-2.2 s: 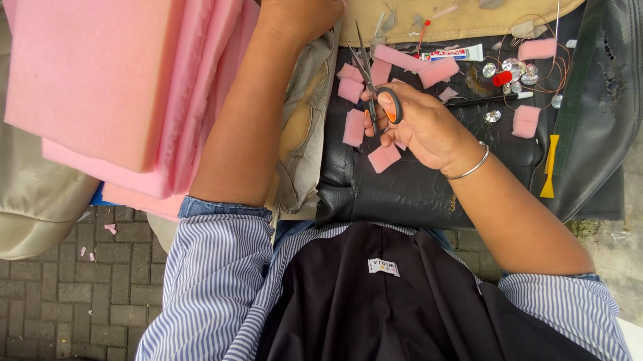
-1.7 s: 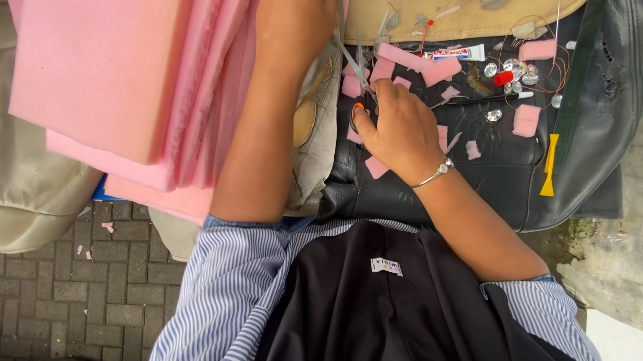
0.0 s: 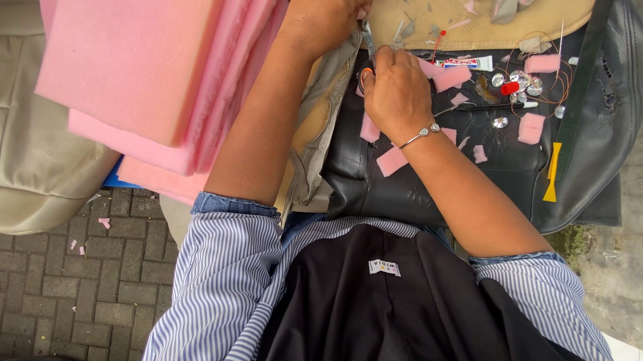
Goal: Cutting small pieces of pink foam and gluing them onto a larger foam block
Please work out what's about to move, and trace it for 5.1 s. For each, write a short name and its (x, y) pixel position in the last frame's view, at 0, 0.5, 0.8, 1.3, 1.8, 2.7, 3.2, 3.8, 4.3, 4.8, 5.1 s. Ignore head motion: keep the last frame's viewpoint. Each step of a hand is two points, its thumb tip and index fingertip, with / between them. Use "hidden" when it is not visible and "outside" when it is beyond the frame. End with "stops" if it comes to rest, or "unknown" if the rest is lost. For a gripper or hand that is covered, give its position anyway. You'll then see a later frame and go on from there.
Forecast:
scissors with black and orange handles: (371, 50) (375, 42) (372, 52) (385, 78) (369, 53) (360, 35) (363, 29) (352, 30) (351, 16) (343, 19) (340, 13)
gray leather strip: hidden hidden hidden hidden (348, 4) outside outside outside outside (311, 6) (311, 7)
right hand: (367, 72)/(381, 57) (372, 71)/(388, 46) (369, 81)/(389, 51) (407, 79)/(394, 91) (388, 53)/(359, 62) (374, 35)/(361, 43) (377, 26)/(365, 34) (362, 31)/(353, 31) (360, 13)/(348, 23) (355, 16)/(345, 16) (352, 7)/(340, 12)

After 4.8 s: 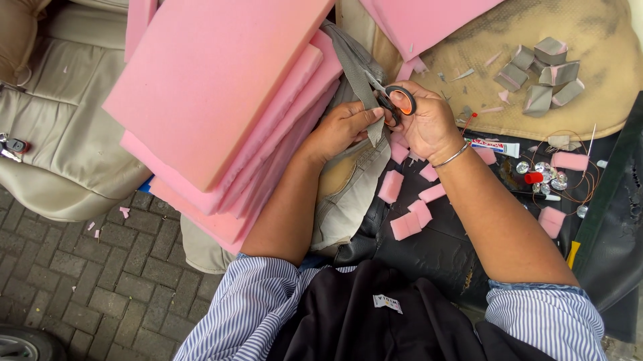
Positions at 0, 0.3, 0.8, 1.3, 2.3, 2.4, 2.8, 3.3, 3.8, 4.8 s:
scissors with black and orange handles: (384, 94) (382, 89) (383, 86) (379, 89) (411, 104) (419, 98) (378, 72) (371, 72) (367, 74) (493, 84)
gray leather strip: (357, 80) (357, 81) (358, 60) (355, 78) (362, 66) (358, 63) (363, 67) (376, 84) (376, 87) (444, 95)
gray-beige leather seat cover: (346, 183) (346, 184) (351, 178) (347, 175) (353, 167) (353, 167) (349, 180) (352, 186) (350, 188) (361, 188)
left hand: (381, 110)/(359, 124) (383, 119)/(355, 128) (365, 64)/(366, 79) (365, 84)/(370, 90) (370, 82)/(346, 97) (363, 70)/(342, 87) (369, 70)/(349, 91) (380, 86)/(364, 104) (379, 93)/(365, 110) (433, 89)/(451, 72)
right hand: (395, 94)/(386, 92) (394, 88)/(383, 88) (393, 89)/(387, 88) (396, 94)/(386, 92) (417, 112)/(409, 106) (423, 118)/(421, 102) (379, 98)/(396, 78) (382, 91)/(384, 76) (377, 97)/(379, 77) (495, 88)/(479, 80)

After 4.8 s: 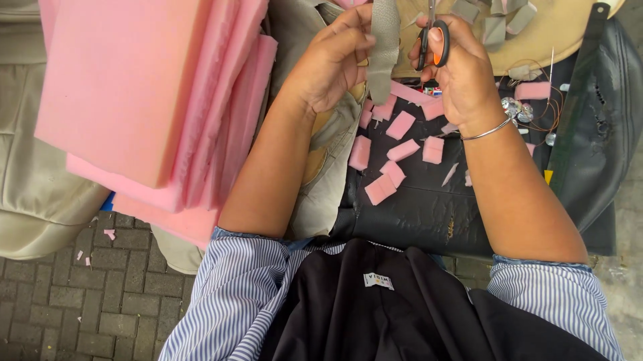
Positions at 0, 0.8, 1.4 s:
scissors with black and orange handles: (432, 26) (414, 57) (406, 63)
gray leather strip: (383, 48) (357, 59) (355, 53)
left hand: (370, 44)/(384, 21) (367, 34)/(374, 10) (355, 21)/(359, 16)
right hand: (434, 29)/(419, 24) (413, 66)/(404, 52) (408, 75)/(398, 55)

